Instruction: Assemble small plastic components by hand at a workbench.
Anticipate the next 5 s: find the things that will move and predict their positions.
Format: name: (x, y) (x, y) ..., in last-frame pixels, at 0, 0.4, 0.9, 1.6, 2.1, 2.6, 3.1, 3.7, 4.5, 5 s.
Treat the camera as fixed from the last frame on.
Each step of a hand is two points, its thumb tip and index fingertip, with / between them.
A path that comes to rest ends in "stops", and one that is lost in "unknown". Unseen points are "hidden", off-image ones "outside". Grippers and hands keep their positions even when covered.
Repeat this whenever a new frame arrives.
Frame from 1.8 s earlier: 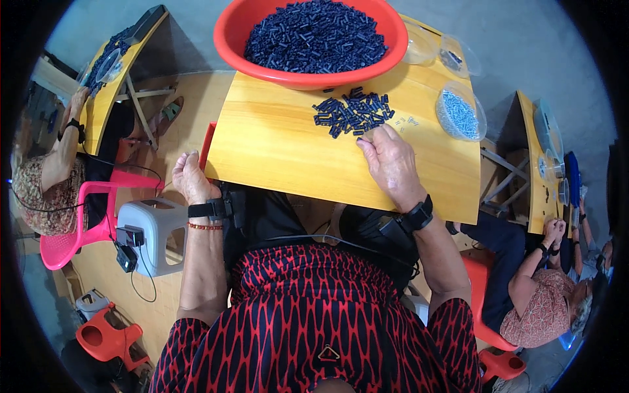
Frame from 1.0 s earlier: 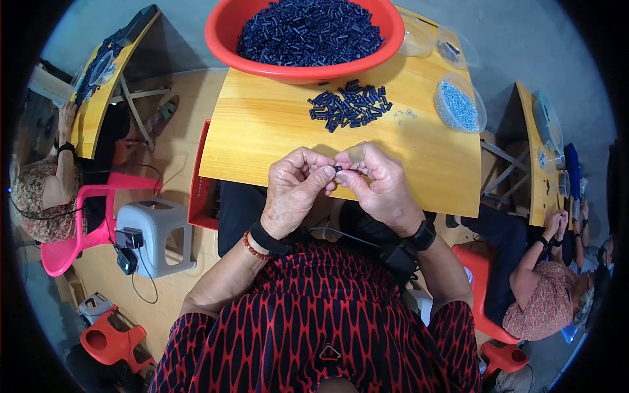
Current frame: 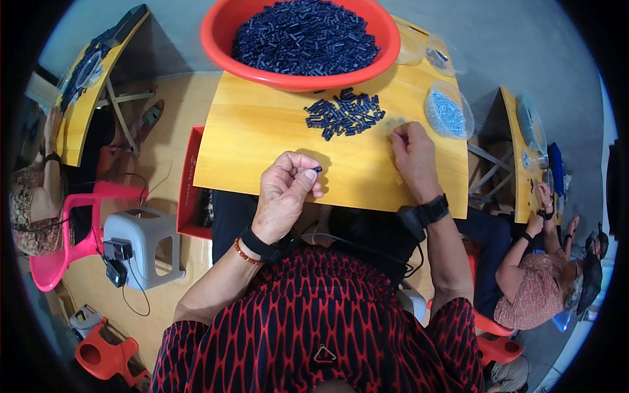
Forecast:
dark blue plastic housing: (316, 170) (318, 170) (320, 173) (323, 180) (325, 179) (321, 175) stops
tiny light blue insert: hidden (327, 167) (323, 172) (325, 180) (327, 177) (323, 173) (323, 173) (321, 171) (323, 172) hidden
dark blue plastic cap piece: hidden hidden hidden hidden hidden hidden hidden (339, 168) (328, 168) (323, 172)
left hand: (312, 171)/(316, 165) (314, 172)/(316, 167) (317, 174)/(318, 169) (322, 182)/(320, 178) (323, 183)/(321, 180) (320, 179)/(317, 176) (320, 178)/(317, 175) (319, 175)/(318, 169) (319, 176)/(319, 173) (317, 179)/(320, 176)
right hand: (396, 135)/(400, 133) (336, 172)/(334, 168) (332, 174)/(328, 166) (337, 182)/(326, 174) (336, 184)/(335, 175) (348, 150)/(347, 147) (350, 147)/(350, 145) (348, 168)/(343, 161) (336, 167)/(330, 160) (334, 170)/(324, 165)

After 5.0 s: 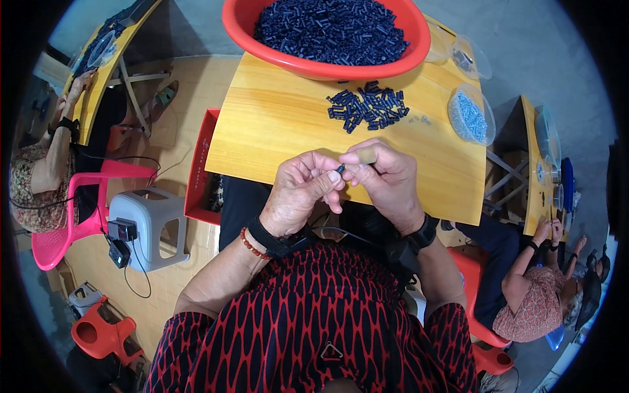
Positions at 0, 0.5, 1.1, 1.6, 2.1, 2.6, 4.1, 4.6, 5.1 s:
dark blue plastic housing: (340, 170) (340, 173) (342, 166) (347, 174) (324, 158) (299, 141) hidden hidden hidden
left hand: (337, 172)/(340, 169) (340, 174)/(340, 170) (336, 169)/(339, 167) (343, 177)/(346, 181) (344, 182)/(348, 185) (299, 149)/(299, 149) (342, 160)/(340, 156) (332, 154)/(335, 147) (334, 155)/(335, 149)
right hand: (355, 164)/(346, 159) (353, 167)/(345, 164) (346, 183)/(350, 157) (343, 191)/(357, 177) (342, 199)/(352, 184) (370, 154)/(373, 143) (391, 150)/(393, 146) (418, 126)/(417, 123) (363, 151)/(358, 144)

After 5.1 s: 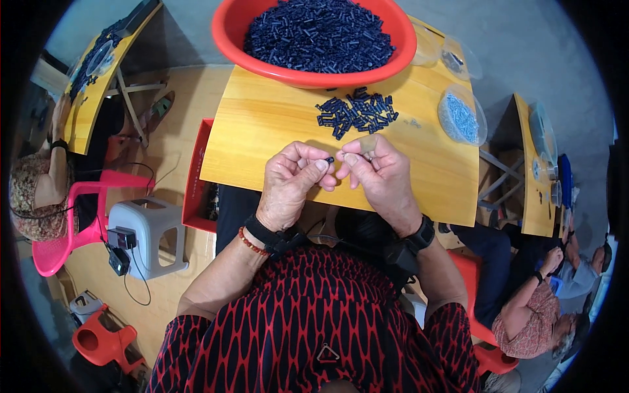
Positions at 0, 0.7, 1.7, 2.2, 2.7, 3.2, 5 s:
dark blue plastic housing: (329, 160) (330, 164) (321, 156) (318, 154) (320, 153) (325, 157) (327, 168)
tiny light blue insert: (342, 154) (333, 163) (323, 154) (319, 152) (320, 151) (326, 155) hidden
dark blue plastic cap piece: hidden hidden hidden hidden hidden (339, 148) (330, 164)
left hand: (322, 162)/(322, 156) (324, 165)/(322, 163) (317, 159)/(321, 148) (315, 158)/(318, 148) (317, 157)/(319, 149) (323, 162)/(324, 152) (323, 168)/(328, 169)
right hand: (350, 157)/(345, 151) (343, 166)/(337, 157) (354, 138)/(349, 128) (354, 136)/(346, 129) (356, 133)/(359, 130) (345, 148)/(338, 139) (335, 162)/(331, 161)

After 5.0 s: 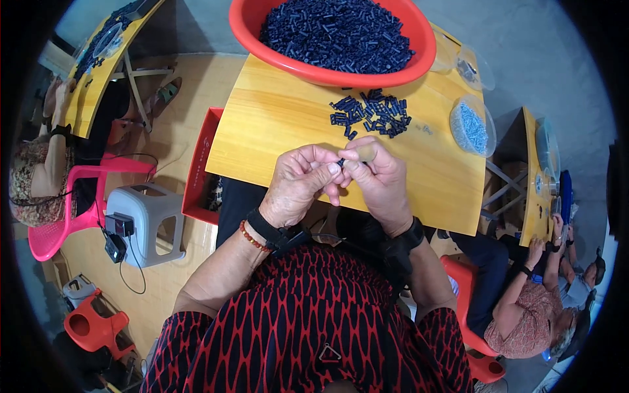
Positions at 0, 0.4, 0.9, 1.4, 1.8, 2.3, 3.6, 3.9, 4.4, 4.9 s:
dark blue plastic housing: (340, 164) (342, 160) (342, 162) (342, 158) (345, 159) (343, 163) (185, 152) hidden hidden hidden
dark blue plastic housing: hidden hidden hidden hidden hidden hidden (360, 143) (360, 153) (340, 166) (329, 146)
left hand: (335, 164)/(340, 165) (338, 160)/(342, 160) (337, 162)/(341, 160) (337, 162)/(342, 160) (341, 161)/(344, 160) (341, 165)/(345, 166) (185, 152)/(184, 155) (185, 150)/(181, 150) (333, 163)/(340, 156) (324, 146)/(330, 141)
right hand: (348, 159)/(344, 158) (349, 162)/(346, 156) (351, 158)/(348, 156) (346, 170)/(351, 140) (343, 170)/(345, 149) (341, 178)/(346, 151) (366, 150)/(369, 147) (362, 159)/(362, 153) (348, 171)/(345, 161) (422, 127)/(422, 122)

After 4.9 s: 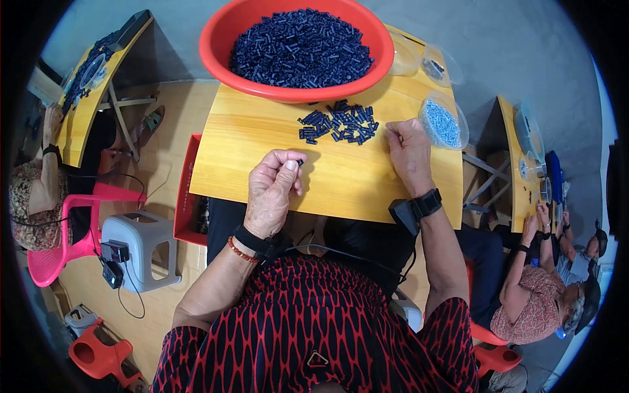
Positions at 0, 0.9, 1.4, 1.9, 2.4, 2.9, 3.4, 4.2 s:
dark blue plastic housing: (300, 162) (308, 169) (311, 173) (310, 171) (295, 160) (290, 158) (292, 159) (298, 161)
tiny light blue insert: hidden (314, 166) (314, 168) (313, 170) (297, 158) (291, 155) (293, 156) (299, 159)
dark blue plastic cap piece: hidden hidden hidden hidden hidden (325, 145) (314, 143) (306, 159)
left hand: (295, 163)/(301, 157) (306, 173)/(304, 168) (309, 173)/(308, 170) (306, 172)/(306, 171) (292, 164)/(291, 162) (286, 161)/(285, 160) (288, 161)/(288, 159) (294, 162)/(293, 160)
right hand: (392, 132)/(392, 128) (325, 166)/(316, 159) (324, 171)/(322, 166) (322, 178)/(322, 172) (328, 151)/(322, 147) (333, 151)/(331, 144) (323, 146)/(326, 141) (316, 159)/(314, 152)

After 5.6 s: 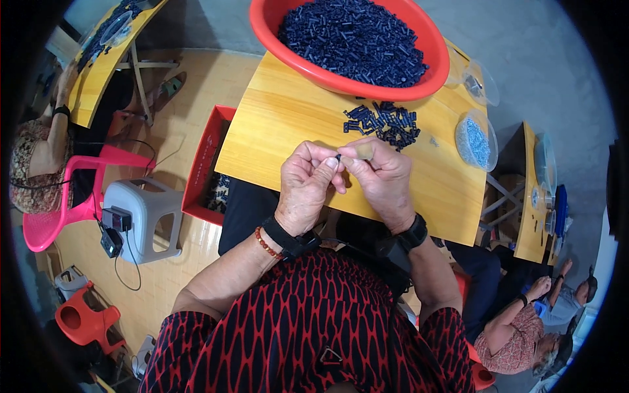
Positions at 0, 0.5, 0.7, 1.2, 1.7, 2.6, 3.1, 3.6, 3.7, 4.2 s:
dark blue plastic housing: (337, 157) (343, 154) (345, 157) (354, 168) (296, 154) (191, 132) hidden hidden hidden hidden
dark blue plastic housing: hidden hidden hidden hidden hidden (395, 157) (369, 177) (354, 182) (351, 178) (349, 179)
left hand: (335, 158)/(334, 159) (334, 155)/(338, 152) (337, 156)/(342, 154) (350, 173)/(352, 176) (348, 174)/(349, 177) (190, 136)/(187, 132) (208, 141)/(201, 134) (351, 182)/(351, 175) (347, 177)/(348, 169) (345, 179)/(348, 173)
right hand: (347, 158)/(348, 156) (346, 173)/(350, 150) (346, 171)/(351, 152) (350, 182)/(356, 161) (346, 191)/(352, 172) (395, 166)/(402, 164) (380, 180)/(384, 177) (384, 182)/(385, 176) (423, 159)/(425, 154) (437, 151)/(439, 149)

